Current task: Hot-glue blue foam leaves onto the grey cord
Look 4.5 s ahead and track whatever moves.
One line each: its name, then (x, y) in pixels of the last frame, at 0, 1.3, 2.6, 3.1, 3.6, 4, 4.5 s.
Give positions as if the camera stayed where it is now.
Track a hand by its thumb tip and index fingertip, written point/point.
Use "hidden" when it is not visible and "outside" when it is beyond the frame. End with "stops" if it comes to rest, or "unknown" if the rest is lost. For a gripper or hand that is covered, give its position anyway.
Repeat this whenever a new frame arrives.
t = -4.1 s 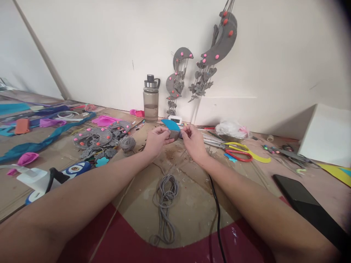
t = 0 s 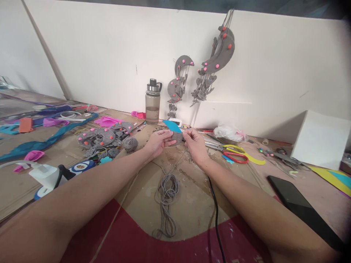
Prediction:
blue hot glue gun: hidden hidden (185, 142) (185, 142) (191, 133) (193, 130) (184, 134)
blue foam crescent partly wrapped in grey cord: (174, 130) (179, 130) (157, 122) (159, 122) (164, 124) (164, 124) (168, 126)
loose grey cord: (168, 196) (167, 196) (181, 177) (168, 193) stops
left hand: (174, 133)/(172, 133) (175, 137)/(175, 133) (154, 123)/(151, 126) (156, 123)/(152, 126) (161, 126)/(156, 127) (161, 127)/(158, 127) (165, 129)/(161, 128)
right hand: (183, 133)/(183, 136) (180, 140)/(175, 136) (181, 131)/(174, 133) (202, 122)/(191, 137) unknown

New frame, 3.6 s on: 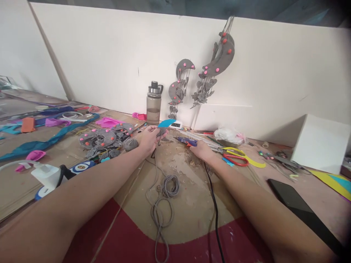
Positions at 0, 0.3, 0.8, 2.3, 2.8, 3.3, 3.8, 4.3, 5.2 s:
blue hot glue gun: (193, 135) (194, 132) (185, 136) (185, 137) (189, 138) (192, 139) (194, 142) (197, 146) (197, 146)
blue foam crescent partly wrapped in grey cord: (165, 126) (165, 126) (170, 128) (168, 126) (168, 125) (171, 128) stops

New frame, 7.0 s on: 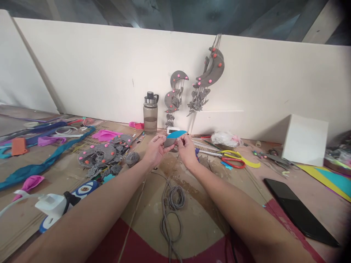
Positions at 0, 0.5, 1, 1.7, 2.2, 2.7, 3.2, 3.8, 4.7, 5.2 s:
blue foam crescent partly wrapped in grey cord: (174, 137) (173, 139) (180, 147) (178, 146) (178, 147) (185, 145) (179, 147) (176, 144) stops
left hand: (166, 139)/(164, 140) (167, 141)/(164, 141) (173, 149)/(172, 147) (172, 148)/(173, 146) (172, 148)/(174, 146) (181, 155)/(177, 149) (178, 153)/(178, 151) (179, 150)/(173, 150) (179, 147)/(173, 150) (176, 146)/(174, 148)
right hand: (178, 139)/(177, 143) (177, 141)/(177, 145) (182, 150)/(182, 153) (182, 150)/(181, 153) (181, 151)/(181, 153) (189, 149)/(188, 152) (180, 152)/(178, 153) (185, 152)/(184, 149) (185, 149)/(183, 150) (184, 149)/(185, 146)

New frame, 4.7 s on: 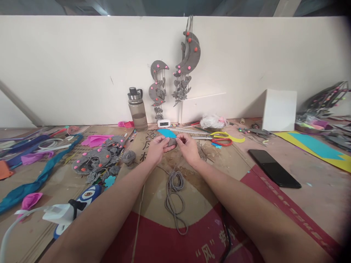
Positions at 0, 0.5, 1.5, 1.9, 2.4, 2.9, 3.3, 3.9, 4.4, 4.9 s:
blue foam crescent partly wrapped in grey cord: (168, 136) (168, 135) (167, 134) (168, 135) (169, 135) (167, 134) (168, 134) (169, 134) (160, 130) (152, 131)
loose grey cord: (175, 190) (175, 190) (175, 190) (175, 190) (176, 190) (175, 190) (176, 189) (176, 189) (175, 189) (174, 176)
left hand: (171, 138)/(166, 142) (168, 138)/(167, 139) (167, 137)/(166, 139) (168, 138)/(167, 139) (169, 138)/(168, 140) (165, 137)/(166, 136) (168, 137)/(166, 138) (169, 135)/(168, 138) (160, 132)/(160, 133) (152, 132)/(151, 131)
right hand: (177, 139)/(176, 139) (176, 139)/(177, 136) (176, 139)/(175, 137) (176, 139)/(176, 138) (177, 139)/(178, 141) (174, 141)/(173, 136) (175, 140)/(174, 135) (177, 138)/(176, 140) (170, 139)/(169, 143) (196, 103)/(192, 113)

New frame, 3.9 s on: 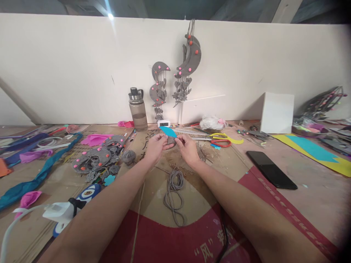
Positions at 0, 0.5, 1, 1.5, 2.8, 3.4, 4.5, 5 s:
blue hot glue gun: hidden hidden (187, 144) (187, 144) (178, 132) (175, 136) (178, 135) (181, 134)
blue foam crescent partly wrapped in grey cord: (169, 134) (160, 131) (152, 131) hidden (157, 129) stops
loose grey cord: (175, 188) (175, 189) (174, 175) (175, 179) (174, 182) stops
left hand: (169, 136)/(168, 138) (160, 132)/(160, 134) (152, 132)/(151, 131) unknown
right hand: (177, 139)/(176, 140) (170, 140)/(169, 143) (197, 105)/(193, 114) (246, 91)/(208, 133) (175, 139)/(172, 137) (172, 142)/(171, 142) (175, 141)/(175, 136) (177, 140)/(177, 136)

